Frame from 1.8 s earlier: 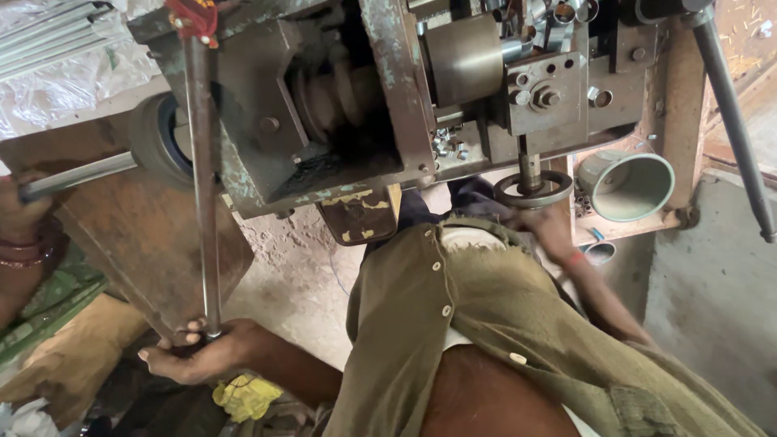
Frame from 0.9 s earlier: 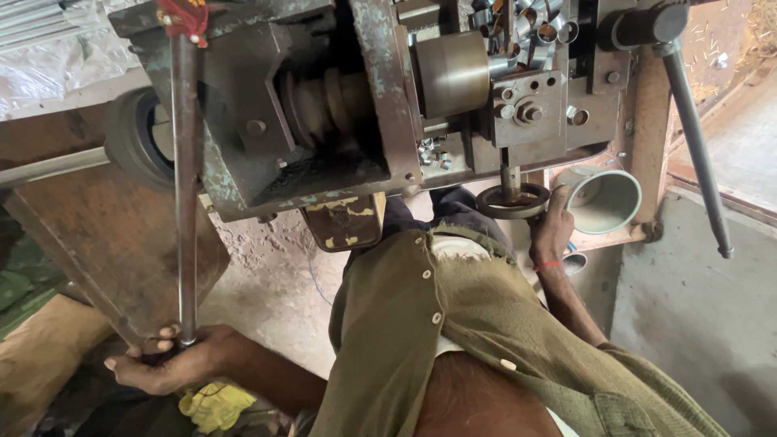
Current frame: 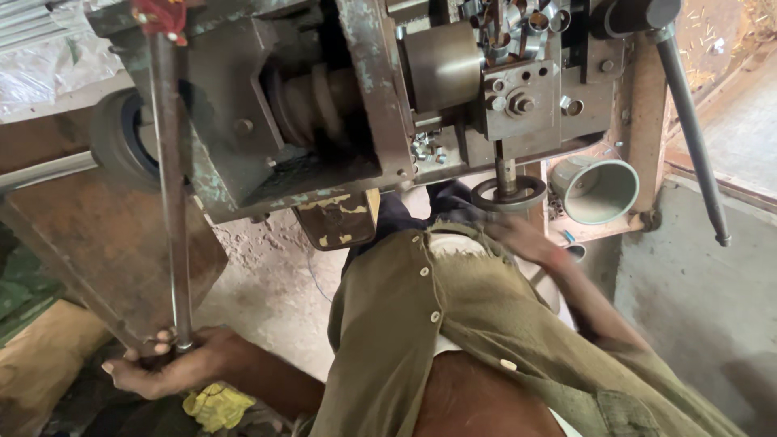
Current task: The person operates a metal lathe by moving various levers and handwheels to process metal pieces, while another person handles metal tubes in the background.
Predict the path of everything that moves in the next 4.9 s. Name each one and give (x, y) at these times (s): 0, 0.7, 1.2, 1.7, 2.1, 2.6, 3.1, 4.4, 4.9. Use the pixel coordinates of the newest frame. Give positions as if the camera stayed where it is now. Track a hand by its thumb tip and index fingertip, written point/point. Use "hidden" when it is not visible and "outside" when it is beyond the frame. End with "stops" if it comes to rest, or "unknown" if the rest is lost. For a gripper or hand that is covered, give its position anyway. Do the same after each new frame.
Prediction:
left hand: (115, 371)/(135, 353) (99, 376)/(131, 357) (100, 372)/(134, 360) (108, 375)/(135, 359) (106, 378)/(134, 360) (120, 371)/(131, 360) (98, 374)/(134, 357) stops
right hand: (493, 223)/(487, 213) (511, 192)/(507, 186) (556, 177)/(519, 176) (534, 192)/(517, 202) (523, 211)/(518, 201) (495, 196)/(494, 188) (484, 209)/(482, 213) (508, 224)/(500, 226) (495, 206)/(488, 189)

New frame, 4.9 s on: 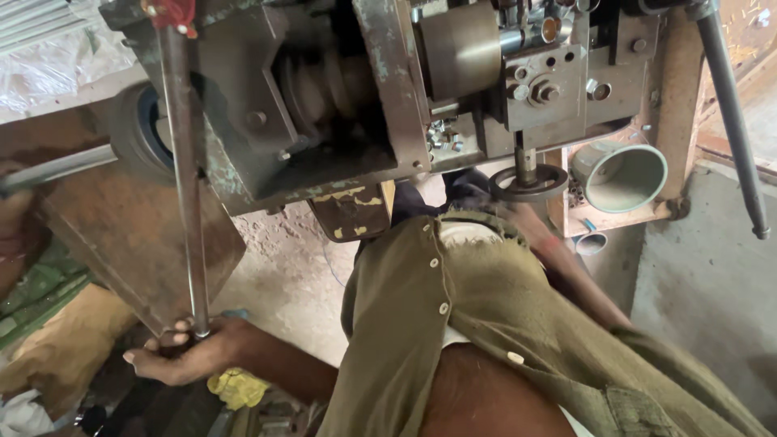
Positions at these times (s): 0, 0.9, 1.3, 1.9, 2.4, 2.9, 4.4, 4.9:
left hand: (124, 361)/(157, 348) (124, 364)/(155, 350) (126, 364)/(156, 350) (150, 366)/(164, 346) (125, 364)/(158, 348) stops
right hand: (513, 197)/(506, 181) (584, 169)/(545, 173) (528, 187)/(523, 183) (501, 197)/(502, 188) (537, 197)/(527, 196) (576, 174)/(541, 174) (506, 203)/(501, 185) (528, 186)/(521, 185)

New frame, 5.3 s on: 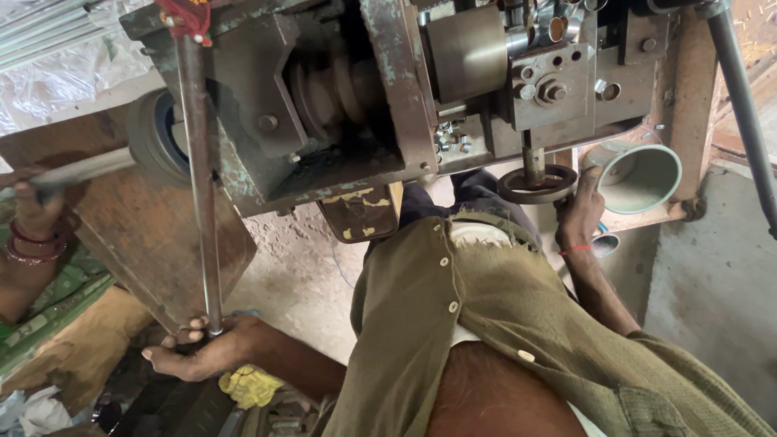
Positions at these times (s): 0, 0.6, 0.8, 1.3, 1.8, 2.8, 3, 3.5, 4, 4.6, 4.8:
right hand: (600, 170)/(558, 179) (534, 187)/(527, 185) (527, 212)/(519, 209) (524, 207)/(526, 187) (551, 188)/(535, 188) (547, 191)/(542, 188) (520, 214)/(510, 210) (530, 206)/(523, 198) (558, 182)/(539, 199) (586, 171)/(556, 194) (502, 193)/(507, 189)

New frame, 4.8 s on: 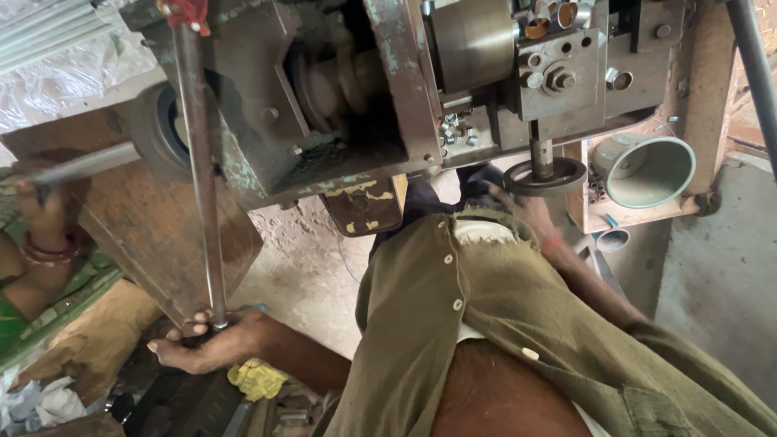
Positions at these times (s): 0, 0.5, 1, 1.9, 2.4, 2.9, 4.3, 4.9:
long steel lever with red cloth: (204, 176) (205, 173) (202, 173) (204, 173) (196, 163) (306, 99) (259, 129) (256, 99)
black lathe handwheel: (544, 176) (543, 174) (548, 171) (547, 171) (536, 178) (571, 194) (541, 197) (541, 197)
bunch of cut metal rings: (559, 15) (559, 15) (559, 15) (559, 15) (559, 15) (559, 15) (559, 15) outside
left hand: (149, 347)/(177, 333) (165, 351)/(181, 334) (152, 350)/(176, 337) (153, 348)/(175, 334) (141, 330)/(158, 315) (217, 204)/(245, 205) (304, 239)/(282, 222) (306, 227)/(289, 213)
right hand: (506, 189)/(511, 185) (527, 197)/(517, 190) (553, 192)/(546, 179) (607, 156)/(570, 182) (548, 194)/(539, 190) (563, 216)/(557, 202) (590, 50)/outside outside

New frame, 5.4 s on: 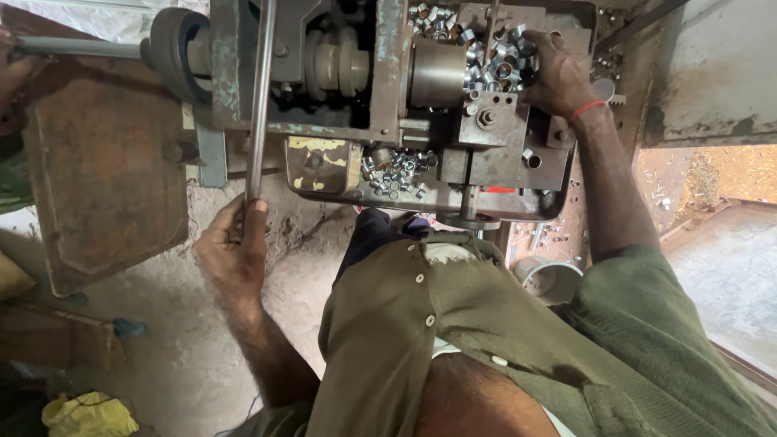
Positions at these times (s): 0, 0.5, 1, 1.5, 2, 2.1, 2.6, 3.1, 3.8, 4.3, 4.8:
long steel lever with red cloth: (260, 95) (261, 99) (264, 102) (255, 109) (315, 91) (318, 95) (234, 106) (244, 104) stops
left hand: (258, 206)/(248, 193) (259, 206)/(251, 196) (260, 208)/(248, 196) (256, 213)/(245, 202) (293, 197)/(292, 190) (297, 203)/(293, 195) (254, 224)/(245, 216) (253, 228)/(245, 217) (249, 221)/(238, 208) (244, 227)/(232, 215) (246, 227)/(233, 215)
right hand: (520, 95)/(528, 33) (506, 91)/(510, 40) (500, 86)/(500, 48) (500, 72)/(498, 43) (538, 95)/(537, 73) (536, 98)/(536, 74) (495, 50)/(493, 25) (480, 72)/(476, 50) (490, 87)/(489, 70) (477, 75)/(476, 62) (477, 80)/(472, 71)

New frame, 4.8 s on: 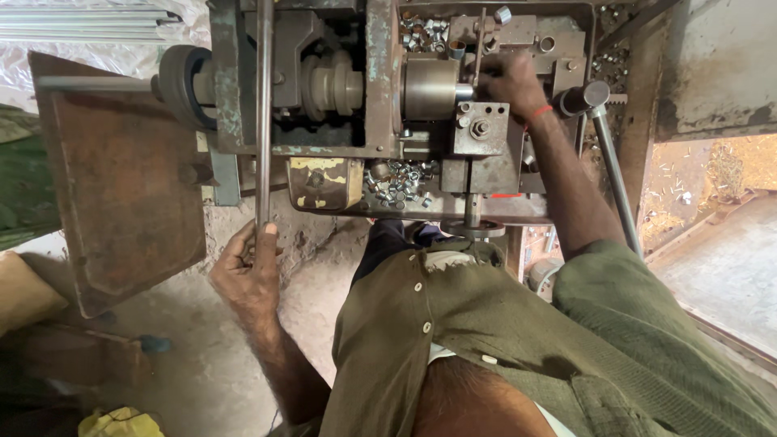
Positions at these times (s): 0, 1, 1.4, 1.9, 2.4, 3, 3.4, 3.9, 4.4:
long steel lever with red cloth: (265, 112) (259, 106) (258, 108) (259, 102) (252, 100) (249, 95) (252, 97) (255, 102) (266, 120)
right hand: (481, 78)/(476, 71) (518, 51)/(508, 44) (496, 30)/(499, 15) (537, 43)/(534, 31) (525, 77)/(524, 79) (524, 160)/(519, 144) (530, 145)/(523, 132) (541, 102)/(539, 85) (536, 101)/(541, 95)

